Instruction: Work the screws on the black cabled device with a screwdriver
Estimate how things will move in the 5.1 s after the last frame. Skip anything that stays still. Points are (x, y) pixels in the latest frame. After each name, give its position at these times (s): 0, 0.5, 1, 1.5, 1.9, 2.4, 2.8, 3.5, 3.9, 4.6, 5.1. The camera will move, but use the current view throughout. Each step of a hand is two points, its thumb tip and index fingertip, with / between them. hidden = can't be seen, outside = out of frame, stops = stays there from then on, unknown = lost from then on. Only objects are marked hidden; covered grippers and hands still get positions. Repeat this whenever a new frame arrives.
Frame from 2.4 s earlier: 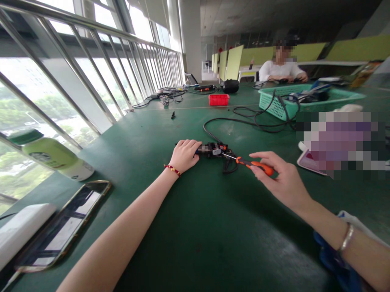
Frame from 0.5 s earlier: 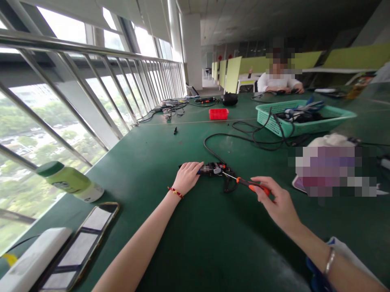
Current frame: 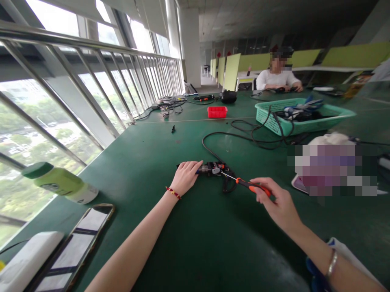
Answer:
orange and black screwdriver: (247, 184) (246, 183) (246, 184) (246, 182) (245, 181) (246, 182) (245, 183) (248, 181) (269, 167) (247, 178) (246, 180)
right hand: (255, 189)/(251, 184) (254, 190)/(255, 180) (253, 191)/(251, 184) (256, 187)/(248, 181) (255, 190)/(253, 179) (254, 191)/(252, 182) (253, 192)/(253, 180) (257, 186)/(256, 180) (283, 166)/(277, 164) (258, 182)/(254, 178) (255, 186)/(253, 180)

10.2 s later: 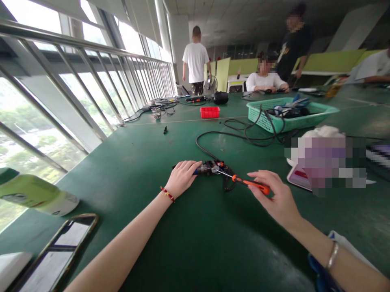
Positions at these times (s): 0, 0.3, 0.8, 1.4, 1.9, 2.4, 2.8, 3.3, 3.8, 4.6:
orange and black screwdriver: (243, 182) (242, 182) (243, 182) (242, 181) (240, 182) (241, 182) (242, 183) (243, 192) stops
black cabled device: (200, 169) (200, 169) (200, 168) (199, 168) (199, 169) (200, 169) (201, 169) (203, 169) (153, 172) (118, 174)
right hand: (250, 186)/(249, 177) (250, 187)/(249, 177) (249, 187)/(247, 178) (249, 187)/(248, 176) (246, 188)/(244, 178) (244, 189)/(242, 179) (244, 190)/(242, 180) (245, 196)/(237, 192) stops

